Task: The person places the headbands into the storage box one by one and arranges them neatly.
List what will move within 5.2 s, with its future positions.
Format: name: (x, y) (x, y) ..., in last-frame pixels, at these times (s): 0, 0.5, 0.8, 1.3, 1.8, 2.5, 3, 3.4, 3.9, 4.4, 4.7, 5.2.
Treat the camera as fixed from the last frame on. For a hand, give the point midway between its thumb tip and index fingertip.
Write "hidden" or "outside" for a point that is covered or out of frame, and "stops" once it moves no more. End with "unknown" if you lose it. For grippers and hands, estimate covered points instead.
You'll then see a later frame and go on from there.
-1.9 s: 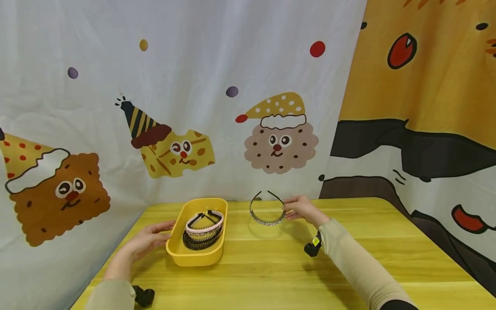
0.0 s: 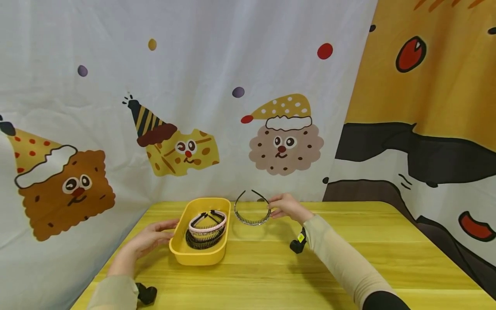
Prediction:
black toothed headband with rhinestones: (252, 222) (248, 221) (246, 221) (240, 222) (236, 221) (232, 217) (225, 217) (218, 219) (211, 221) (207, 223) stops
right hand: (269, 205) (264, 202) (263, 202) (256, 203) (252, 202) (249, 198) (242, 198) (235, 200) (229, 202) (225, 206) (224, 209) (224, 210)

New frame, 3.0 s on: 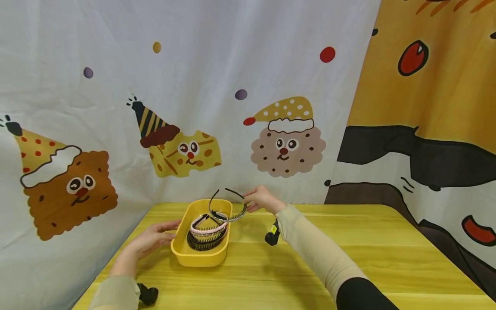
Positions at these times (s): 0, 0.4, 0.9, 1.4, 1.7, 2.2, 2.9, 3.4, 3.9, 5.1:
black toothed headband with rhinestones: (227, 219) (219, 220) (213, 222) (209, 225) stops
right hand: (243, 199) (237, 201) (231, 204) (227, 207) (226, 210) (226, 211) (226, 211) (225, 213) (226, 212) (257, 202)

